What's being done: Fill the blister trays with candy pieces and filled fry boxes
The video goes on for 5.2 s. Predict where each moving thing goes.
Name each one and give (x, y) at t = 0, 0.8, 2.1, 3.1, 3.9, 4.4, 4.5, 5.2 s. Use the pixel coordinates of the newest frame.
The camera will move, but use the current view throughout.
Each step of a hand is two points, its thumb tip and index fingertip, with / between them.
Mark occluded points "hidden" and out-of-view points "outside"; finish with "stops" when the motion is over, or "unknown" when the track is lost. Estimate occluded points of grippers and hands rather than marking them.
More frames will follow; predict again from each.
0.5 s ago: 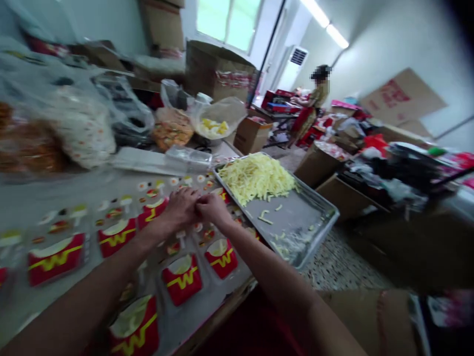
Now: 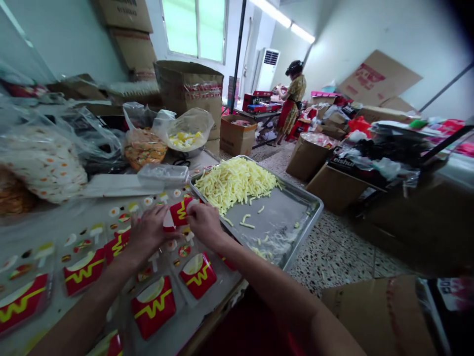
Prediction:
red fry box: (180, 213) (192, 229) (241, 224) (261, 234) (256, 215) (259, 208) (261, 205) (245, 202)
stack of red fry boxes: (122, 243) (136, 238) stops
left hand: (178, 230)/(171, 208) (205, 235)/(192, 215) (247, 233)/(240, 205) (261, 236)/(264, 220) (257, 224)/(255, 205) (268, 214)/(265, 197) (272, 212)/(266, 195) (258, 214)/(246, 190)
right hand: (189, 217)/(189, 218) (261, 211)/(250, 212) (288, 223)/(288, 224) (268, 230)/(262, 233) (271, 211)/(273, 213) (262, 206)/(258, 208) (262, 202)/(260, 202) (271, 226)/(268, 226)

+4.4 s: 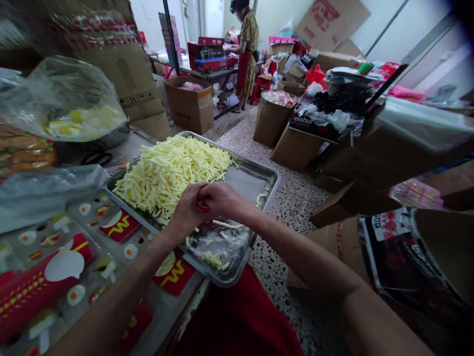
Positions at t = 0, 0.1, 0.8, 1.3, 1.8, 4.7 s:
red fry box: (202, 205) (202, 202) (177, 206) (183, 211) (205, 210) hidden
stack of red fry boxes: (41, 287) (41, 287) (41, 287) (41, 287) (41, 287) outside
left hand: (215, 210)/(210, 188) (218, 208)/(208, 187) (196, 218)/(178, 188) (202, 224)/(188, 190) (216, 223)/(203, 196) (58, 277)/(66, 254)
right hand: (205, 202)/(200, 206) (203, 198)/(200, 199) (224, 221)/(221, 220) (265, 195)/(261, 196) (230, 181)/(232, 185) (35, 286)/(50, 278)

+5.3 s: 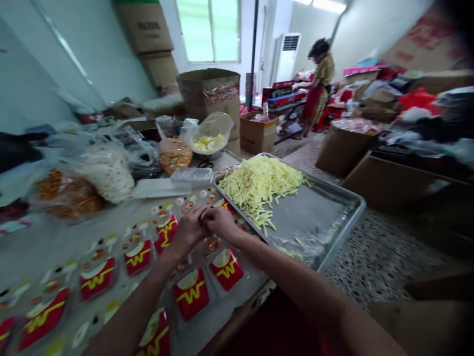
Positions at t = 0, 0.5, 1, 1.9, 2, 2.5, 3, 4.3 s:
red fry box: hidden hidden (224, 216) (261, 210) (259, 210) (279, 208) (284, 200) (248, 198)
left hand: (209, 228)/(209, 209) (215, 219)/(213, 196) (233, 222)/(223, 196) (269, 218)/(263, 192) (268, 218)/(261, 192) (282, 217)/(277, 194) (299, 211)/(289, 193) (262, 209)/(251, 184)
right hand: (204, 222)/(200, 224) (218, 220)/(217, 221) (304, 201)/(296, 197) (315, 205)/(311, 204) (311, 212)/(306, 210) (303, 206)/(300, 203) (285, 198)/(280, 195) (273, 225)/(271, 213)

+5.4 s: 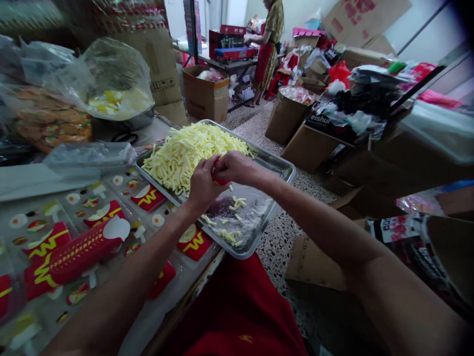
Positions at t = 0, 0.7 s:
red fry box: (221, 178) (210, 192)
left hand: (228, 182)/(220, 156) (217, 204)/(211, 175)
right hand: (222, 174)/(220, 178) (243, 207)/(241, 210)

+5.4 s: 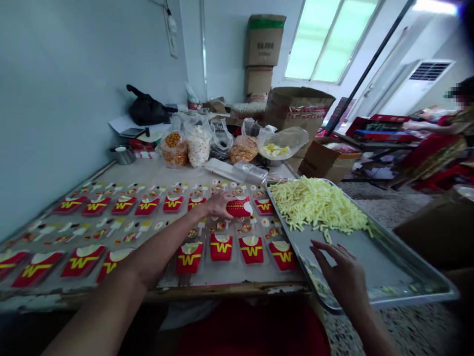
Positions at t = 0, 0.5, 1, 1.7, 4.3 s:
stack of red fry boxes: (236, 208) (179, 167) (168, 176) stops
clear packet of plastic bags: (251, 171) (251, 171) (251, 171) (253, 165) (267, 168)
left hand: (232, 221)/(239, 203) (179, 174)/(182, 163) (199, 167)/(200, 163) (211, 166)/(205, 162) unknown

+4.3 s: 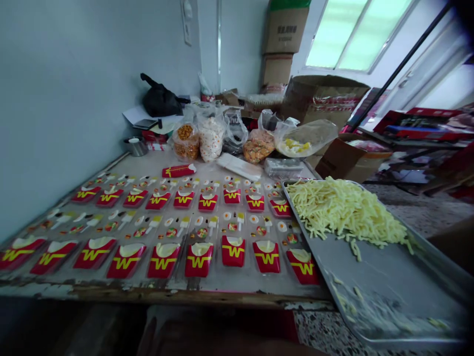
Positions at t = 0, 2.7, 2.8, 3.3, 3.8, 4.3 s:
whitish bundle of plastic sleeves: hidden (220, 108) (204, 131) (189, 210) (198, 231) (141, 250)
right hand: outside (245, 172)/(245, 174) (238, 162)/(234, 168) (193, 205)/(191, 215) (205, 209)/(214, 207) (64, 242)/(81, 237)

